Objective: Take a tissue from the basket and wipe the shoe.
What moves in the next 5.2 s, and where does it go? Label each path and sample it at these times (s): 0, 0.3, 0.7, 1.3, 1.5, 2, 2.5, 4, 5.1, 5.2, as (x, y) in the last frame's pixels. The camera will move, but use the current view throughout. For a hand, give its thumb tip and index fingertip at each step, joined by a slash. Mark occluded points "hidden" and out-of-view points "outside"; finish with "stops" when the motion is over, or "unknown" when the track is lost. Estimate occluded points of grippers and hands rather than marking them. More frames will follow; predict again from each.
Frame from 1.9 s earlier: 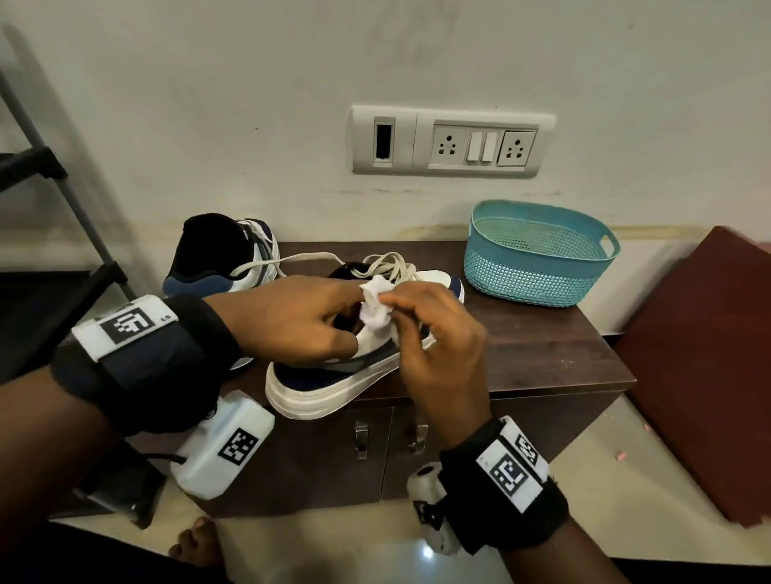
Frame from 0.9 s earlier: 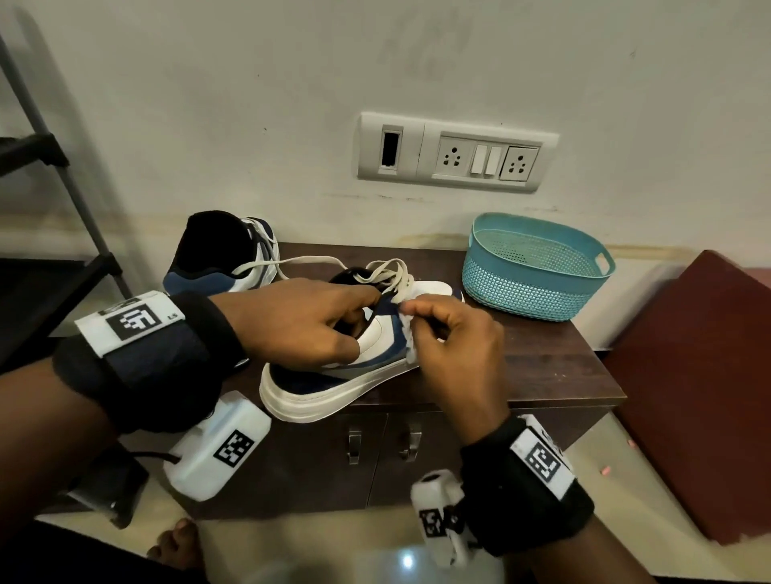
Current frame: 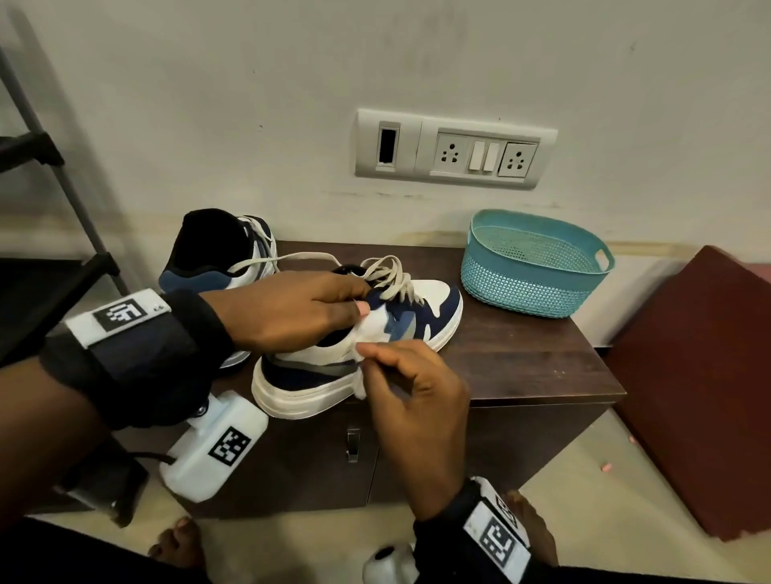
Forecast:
white tissue: (365, 349) (425, 325) (360, 354) (381, 316) (378, 343) (398, 350) (401, 340) (385, 345) (393, 327) (389, 327)
left hand: (371, 307)/(365, 322) (370, 308)/(370, 323) (368, 311)/(360, 326) (382, 278)/(343, 322) (377, 275)/(339, 320) (373, 310)/(348, 326) (370, 315)/(352, 326) (371, 313)/(355, 325) (366, 307)/(354, 323) (368, 307)/(359, 322)
right hand: (370, 359)/(361, 345) (431, 322)/(433, 297) (377, 373)/(365, 356) (388, 342)/(378, 325) (390, 357)/(380, 345) (391, 367)/(390, 352) (391, 359)/(390, 349) (396, 359)/(387, 355) (400, 344)/(398, 324) (395, 349)/(392, 329)

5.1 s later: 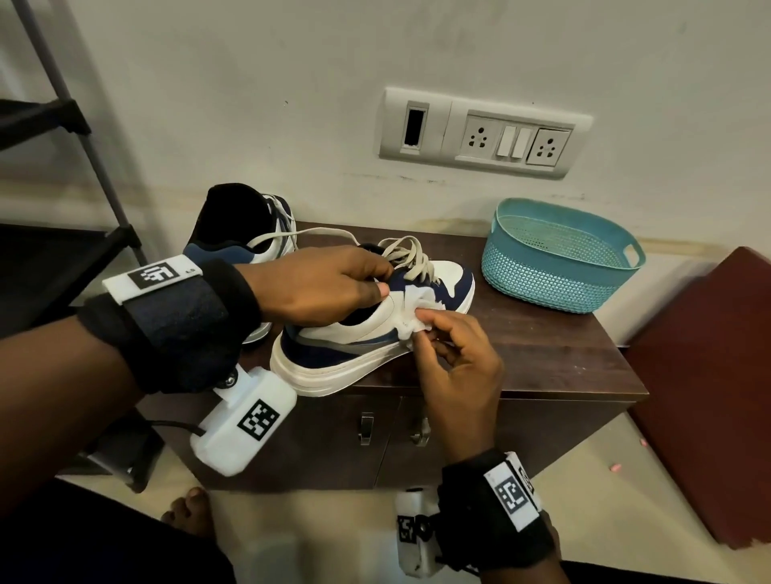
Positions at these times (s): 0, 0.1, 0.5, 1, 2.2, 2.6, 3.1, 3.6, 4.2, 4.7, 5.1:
navy and white sneaker: (369, 321) (369, 320) (368, 321) (369, 322) (363, 315) (364, 316) (367, 316) (369, 310) (366, 304) stops
white tissue: (414, 312) (411, 312) (397, 297) (414, 317) (390, 331) (341, 356) (374, 349) (455, 316) (433, 300) (452, 307) (448, 300)
left hand: (390, 289)/(376, 306) (392, 290)/(381, 305) (393, 288)/(388, 305) (416, 266)/(367, 302) (410, 246)/(379, 301) (416, 238)/(379, 299) (415, 252)/(372, 299) (378, 283)/(344, 289) (359, 267)/(329, 273) (360, 265)/(328, 265) (357, 264)/(326, 267)
right hand: (421, 330)/(420, 310) (415, 334)/(414, 314) (405, 316)/(400, 301) (425, 326)/(420, 311) (402, 345)/(394, 332) (349, 379)/(336, 367) (383, 355)/(377, 351) (474, 326)/(463, 316) (453, 319)/(439, 307) (470, 318)/(459, 303) (460, 312)/(452, 299)

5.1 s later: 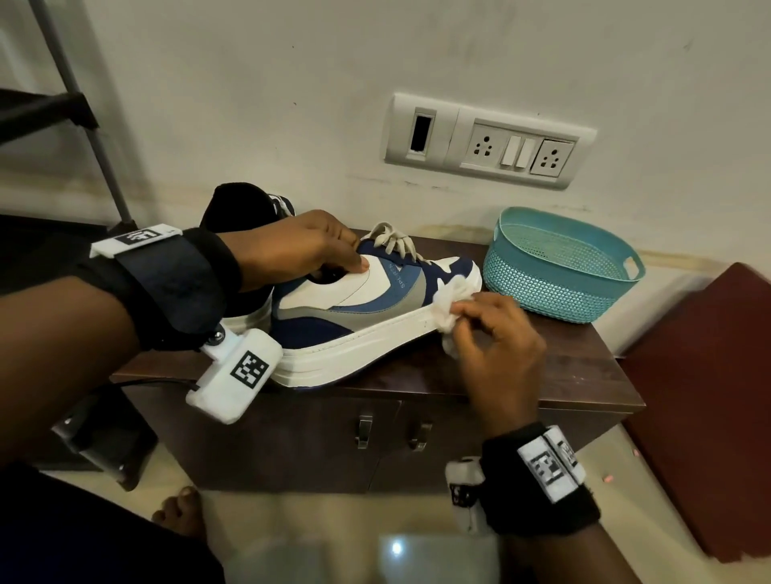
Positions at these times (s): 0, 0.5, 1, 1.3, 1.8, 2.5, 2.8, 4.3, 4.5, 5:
navy and white sneaker: (370, 307) (373, 312) (377, 330) stops
white tissue: (451, 306) (490, 320) (480, 336) (481, 337) (458, 325) (501, 315) (471, 326) (449, 336) (431, 336) (490, 336)
left hand: (362, 268)/(332, 269) (377, 279)/(346, 285) (389, 317)/(361, 314) (392, 313)/(364, 313) (393, 310)/(377, 318) (389, 308)/(369, 316) stops
right hand: (462, 319)/(454, 306) (502, 322)/(494, 311) (472, 349)/(479, 333) (476, 338)/(488, 314) (461, 341)/(454, 321) (507, 323)/(504, 306) (461, 344)/(465, 324) (453, 352)/(443, 341) (433, 364)/(419, 355) (502, 347)/(494, 334)

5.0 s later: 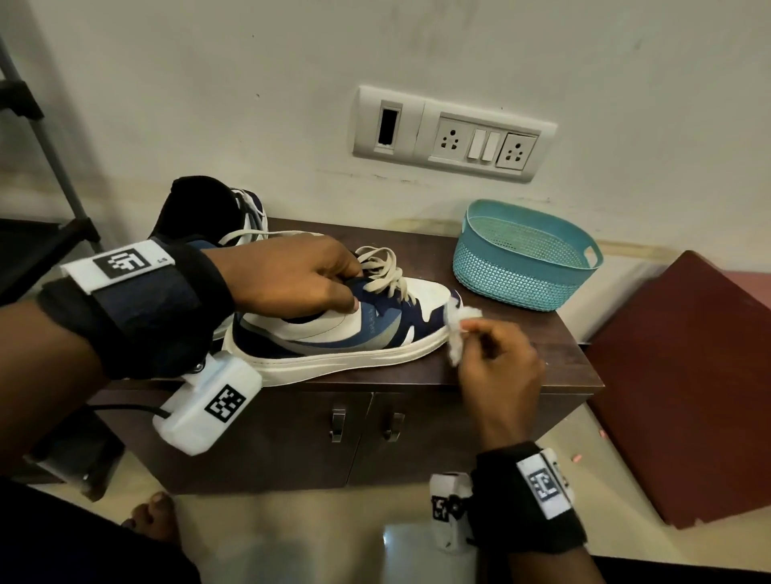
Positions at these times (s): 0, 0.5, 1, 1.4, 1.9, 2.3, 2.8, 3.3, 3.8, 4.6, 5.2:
white tissue: (458, 325) (448, 321) (427, 314) (447, 308) (446, 333) (418, 350) (533, 294) (465, 330) (471, 301) (466, 300) (434, 328)
left hand: (356, 300)/(335, 304) (359, 305)/(363, 303) (358, 305)/(352, 301) (358, 306)/(347, 304) (361, 307)/(348, 307) stops
right hand: (470, 335)/(461, 324) (443, 333)/(443, 315) (442, 317)/(434, 309) (456, 319)/(446, 313) (453, 337)/(444, 326) (429, 347)/(420, 339) (549, 293)/(554, 275) (457, 325)/(465, 315) (469, 316)/(463, 310) (480, 317)/(473, 302) (446, 356)/(432, 342)

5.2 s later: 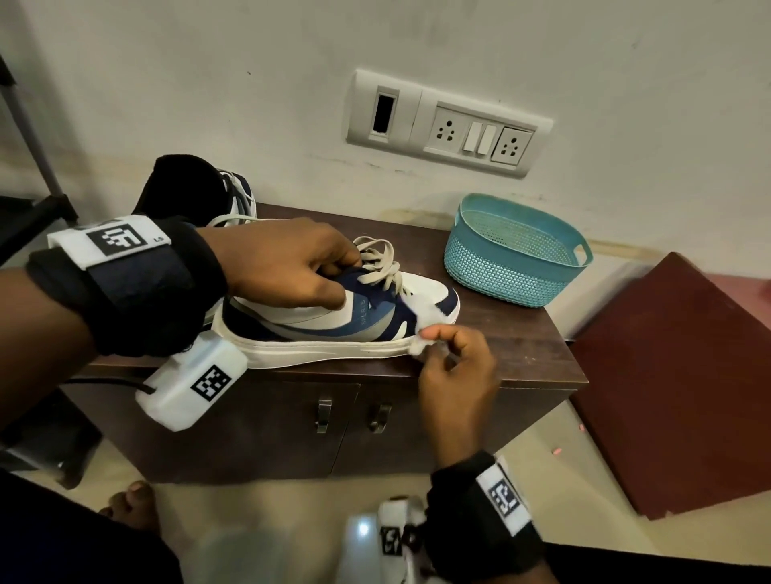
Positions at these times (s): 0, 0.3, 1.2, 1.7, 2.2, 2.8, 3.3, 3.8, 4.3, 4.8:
navy and white sneaker: (337, 309) (337, 312) (338, 315) (337, 314) (335, 314) (376, 311) (384, 303) stops
white tissue: (424, 320) (467, 299) (426, 324) (402, 334) (423, 299) (442, 319) (428, 326) (428, 322) (426, 316) (411, 327)
left hand: (351, 299)/(339, 300) (344, 298)/(338, 300) (345, 306)/(342, 306) (344, 306)/(337, 303) (343, 302)/(334, 302) (349, 277)/(381, 272) (356, 279)/(371, 259) (392, 299)/(373, 270) (381, 307)/(373, 269) (382, 308)/(368, 271)
right hand: (435, 349)/(421, 334) (479, 324)/(469, 306) (418, 356)/(419, 332) (418, 360)/(413, 347) (441, 316)/(432, 306) (465, 302)/(452, 304) (436, 327)/(434, 318) (429, 335)/(429, 323) (441, 314)/(430, 312) (429, 325)/(414, 324)

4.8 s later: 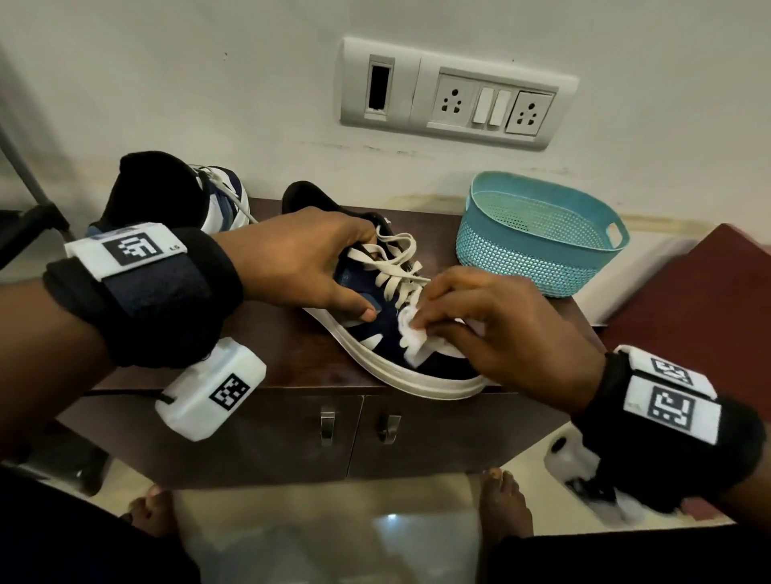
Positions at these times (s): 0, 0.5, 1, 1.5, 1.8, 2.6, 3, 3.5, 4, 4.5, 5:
white tissue: (416, 334) (448, 310) (418, 355) (467, 323) (470, 327) (479, 359) (458, 384) (497, 338) (456, 329) (427, 340) (420, 340)
right hand: (435, 331)/(418, 330) (459, 305)/(444, 304) (439, 368)/(420, 372) (481, 320)/(469, 321) (485, 329)/(471, 330) (487, 356)/(472, 359) (473, 380)/(459, 378) (503, 337)/(490, 337) (465, 335)/(453, 335) (422, 351)/(409, 348) (424, 342)/(412, 338)

